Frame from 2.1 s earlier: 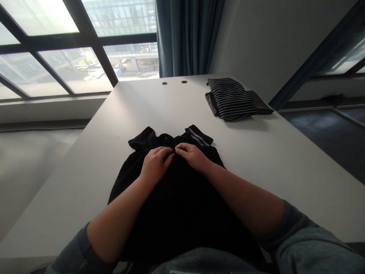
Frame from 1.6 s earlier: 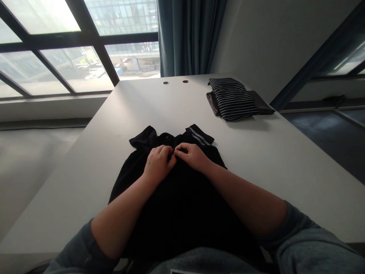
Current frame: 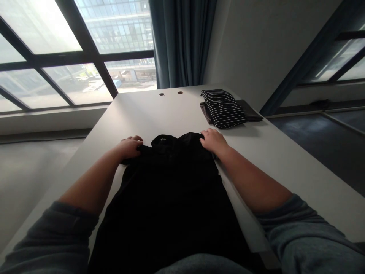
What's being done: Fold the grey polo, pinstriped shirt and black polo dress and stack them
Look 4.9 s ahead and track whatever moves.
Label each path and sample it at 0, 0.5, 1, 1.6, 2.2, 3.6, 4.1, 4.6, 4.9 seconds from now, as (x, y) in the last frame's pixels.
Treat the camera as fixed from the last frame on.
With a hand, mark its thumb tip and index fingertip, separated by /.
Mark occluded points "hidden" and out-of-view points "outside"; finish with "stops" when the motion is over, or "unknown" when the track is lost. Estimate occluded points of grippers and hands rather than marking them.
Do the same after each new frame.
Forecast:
black polo dress: (172, 196) (168, 185) (171, 187) (171, 186) (172, 192) (177, 209) stops
left hand: (140, 152)/(145, 146) (129, 136)/(124, 136) (150, 142)/(149, 136) (153, 134)/(157, 129) (156, 144)/(157, 143) (175, 172)/(169, 174) (177, 173)/(175, 174) (165, 163)/(166, 157) (164, 161)/(165, 157)
right hand: (200, 138)/(200, 133) (201, 129)/(201, 127) (188, 141)/(186, 133) (170, 124)/(166, 118) (182, 140)/(175, 138) (185, 167)/(180, 171) (186, 163)/(182, 166) (189, 163)/(185, 164) (182, 160)/(182, 151)

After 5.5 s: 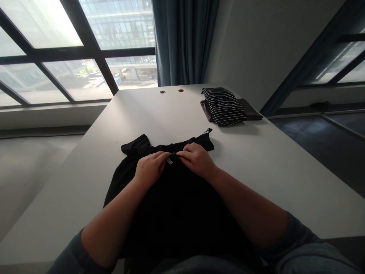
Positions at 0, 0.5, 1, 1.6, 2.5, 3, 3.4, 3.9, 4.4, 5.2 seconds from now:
black polo dress: (175, 202) (174, 201) (175, 200) (175, 200) (174, 200) (174, 199) (176, 203) (175, 210) (179, 215) (179, 231)
left hand: (165, 158)/(171, 154) (169, 159)/(170, 158) (154, 153)/(158, 147) (156, 157)/(159, 152) (152, 156)/(152, 154) (156, 155)/(153, 157) (158, 170)/(157, 170) (152, 166)/(154, 163) (143, 142)/(148, 138) (141, 122)/(138, 114)
right hand: (179, 156)/(176, 154) (178, 157)/(180, 158) (190, 147)/(190, 151) (190, 147)/(187, 142) (191, 157)/(192, 153) (194, 153)/(197, 152) (195, 167)/(196, 166) (206, 171)/(205, 168) (211, 133)/(191, 136) (207, 139)/(188, 133)

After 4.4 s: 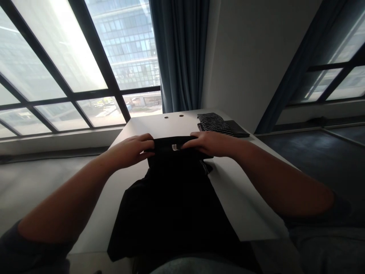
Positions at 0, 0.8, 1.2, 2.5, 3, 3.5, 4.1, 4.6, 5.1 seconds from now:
black polo dress: (176, 201) (175, 209) (172, 200) (170, 192) (170, 190) (170, 192) (170, 187) (172, 191) (169, 189)
left hand: (154, 153)/(156, 152) (154, 142)/(152, 138) (147, 134)/(143, 127) (147, 143)/(144, 142) (139, 142)/(137, 142) (144, 146)/(140, 147) (155, 141)/(153, 140) (156, 143)/(154, 139) (157, 139)/(155, 137)
right hand: (195, 147)/(183, 149) (191, 151)/(180, 148) (191, 135)/(186, 130) (176, 144)/(176, 141) (187, 148)/(185, 141) (186, 135)/(185, 135) (172, 136)/(172, 136) (169, 138)/(172, 138) (171, 137)/(169, 138)

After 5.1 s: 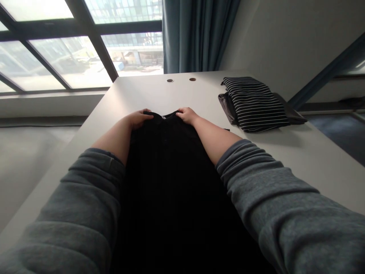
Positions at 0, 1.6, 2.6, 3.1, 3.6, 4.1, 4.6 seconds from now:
black polo dress: (171, 190) (173, 194) (172, 202) (172, 201) (172, 202) (172, 210) (174, 213)
left hand: (155, 118)/(152, 113) (118, 135)/(118, 137) (113, 146)/(109, 143) (102, 148)/(97, 140) (120, 157)/(116, 146) (125, 185)/(124, 168) (122, 236)/(122, 208)
right hand: (176, 114)/(174, 115) (210, 129)/(205, 123) (216, 141)/(214, 132) (216, 141)/(214, 132) (215, 152)/(210, 141) (223, 171)/(217, 155) (229, 228)/(220, 198)

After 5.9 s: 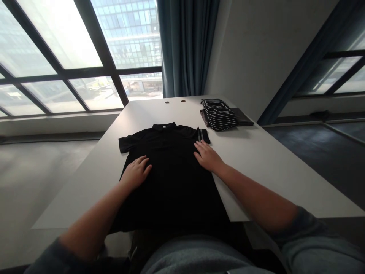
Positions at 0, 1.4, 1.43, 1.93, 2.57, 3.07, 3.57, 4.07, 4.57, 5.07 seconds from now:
left hand: (150, 166)/(149, 159) (135, 142)/(129, 138) (135, 142)/(129, 138) (122, 145)/(112, 141) (123, 146)/(121, 144) (122, 144)/(119, 142) (126, 144)/(120, 138) (160, 142)/(159, 142) (192, 144)/(196, 143) (188, 143)/(191, 140)
right hand: (194, 153)/(193, 144) (192, 136)/(194, 130) (192, 136)/(194, 130) (206, 138)/(212, 135) (207, 132)/(208, 127) (185, 143)/(179, 137) (191, 146)/(190, 143) (198, 129)/(193, 126) (191, 127)/(189, 128) (191, 127)/(187, 128)

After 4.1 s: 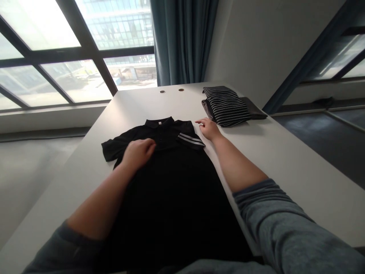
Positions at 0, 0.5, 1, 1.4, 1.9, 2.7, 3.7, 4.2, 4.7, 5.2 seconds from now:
black polo dress: (168, 189) (174, 184) (176, 183) (175, 184) (175, 185) (176, 183) (175, 183) (175, 182) (171, 186) (167, 186)
left hand: (155, 146)/(154, 146) (196, 146)/(200, 143) (191, 144)/(194, 140) (190, 141)/(193, 138) (202, 143)/(201, 144) (205, 157)/(203, 144) (194, 140)/(192, 133) (195, 141)/(190, 132) (174, 150)/(171, 139) (115, 153)/(108, 149)
right hand: (201, 125)/(195, 122) (192, 122)/(190, 123) (192, 123)/(187, 123) (194, 122)/(192, 123) (195, 121)/(193, 122) (191, 129)/(186, 128) (195, 125)/(191, 121) (191, 129)/(189, 123) (191, 129)/(190, 122) (177, 126)/(174, 122)

